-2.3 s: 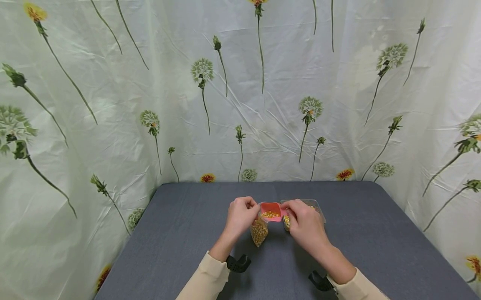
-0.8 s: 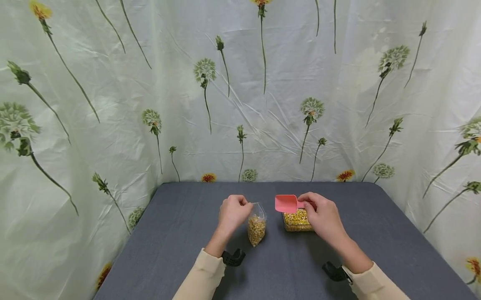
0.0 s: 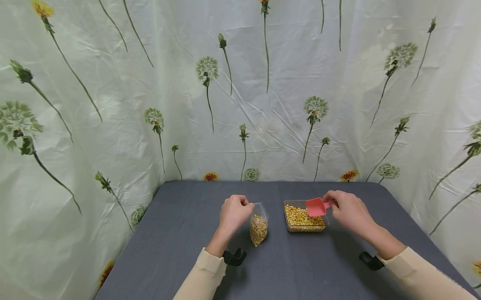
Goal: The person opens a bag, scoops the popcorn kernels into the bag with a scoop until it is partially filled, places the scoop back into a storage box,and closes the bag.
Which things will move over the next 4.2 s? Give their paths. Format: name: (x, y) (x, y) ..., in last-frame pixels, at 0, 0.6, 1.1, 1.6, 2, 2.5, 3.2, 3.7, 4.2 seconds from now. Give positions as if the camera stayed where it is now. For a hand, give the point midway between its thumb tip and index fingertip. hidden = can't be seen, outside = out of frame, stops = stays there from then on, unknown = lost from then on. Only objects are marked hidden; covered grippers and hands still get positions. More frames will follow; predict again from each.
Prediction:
pink plastic scoop: (318, 207) (320, 214) (317, 216) (311, 217) (304, 214) (305, 215) (308, 214) stops
right hand: (327, 204) (325, 214) (326, 213) (320, 214) (310, 212) (314, 214) (319, 216) stops

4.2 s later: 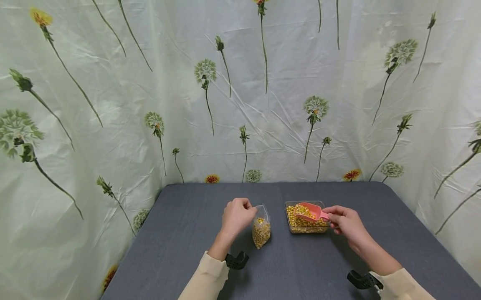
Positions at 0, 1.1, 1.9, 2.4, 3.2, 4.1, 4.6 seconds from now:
pink plastic scoop: (313, 212) (314, 210) (309, 208) (302, 208) (286, 212) (278, 215) (277, 215)
right hand: (324, 215) (327, 211) (322, 209) (315, 208) (299, 211) (290, 215) (289, 214)

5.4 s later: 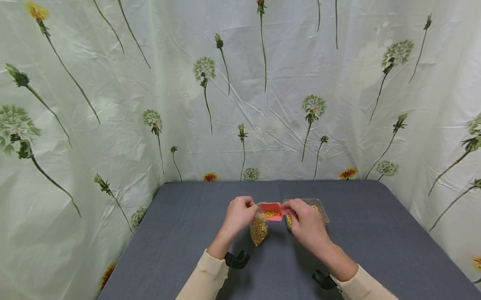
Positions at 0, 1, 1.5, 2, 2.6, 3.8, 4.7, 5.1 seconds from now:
pink plastic scoop: (274, 211) (279, 206) (295, 199) (298, 205) (315, 207) (314, 213) (300, 205) (301, 206)
right hand: (283, 212) (292, 205) (308, 197) (309, 204) (326, 206) (324, 210) (312, 204) (312, 206)

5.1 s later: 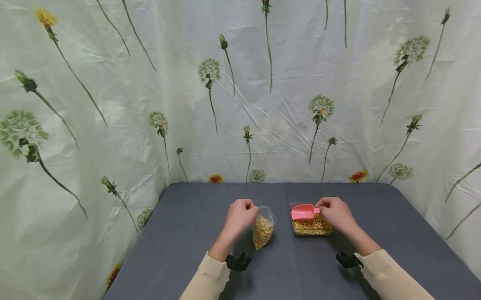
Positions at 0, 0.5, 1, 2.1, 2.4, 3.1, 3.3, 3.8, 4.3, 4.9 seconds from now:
pink plastic scoop: (306, 212) (311, 217) (314, 216) (317, 228) stops
left hand: (253, 214) (252, 214) (251, 214) (249, 216) (249, 216) (253, 217) (254, 217) (256, 217) (259, 219) (262, 208)
right hand: (319, 210) (320, 216) (318, 218) (316, 205) (309, 205) (280, 220) (270, 224) (260, 233) (262, 233) (267, 229)

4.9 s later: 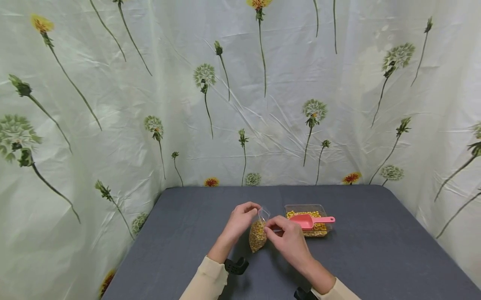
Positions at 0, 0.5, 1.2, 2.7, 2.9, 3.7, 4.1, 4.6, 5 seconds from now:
clear zip bag with popcorn kernels: (258, 231) (257, 235) (264, 230) (270, 229) (270, 229) (270, 231) (270, 235) stops
left hand: (257, 210) (256, 213) (253, 210) (257, 217) (257, 217) (260, 222) (267, 227) stops
right hand: (263, 231) (262, 231) (274, 223) (281, 212) (281, 212) (275, 221) (270, 228) stops

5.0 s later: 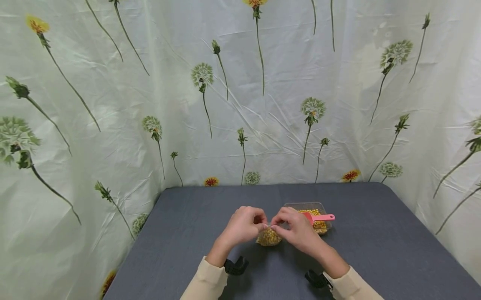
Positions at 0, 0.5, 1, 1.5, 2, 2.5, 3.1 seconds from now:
clear zip bag with popcorn kernels: (268, 235) (269, 232) (270, 231) (269, 231) (269, 229) (267, 225) (266, 226)
left hand: (264, 228) (260, 226) (255, 223) (254, 222) (253, 217) stops
right hand: (270, 229) (274, 226) (278, 223) (281, 221) (281, 219) stops

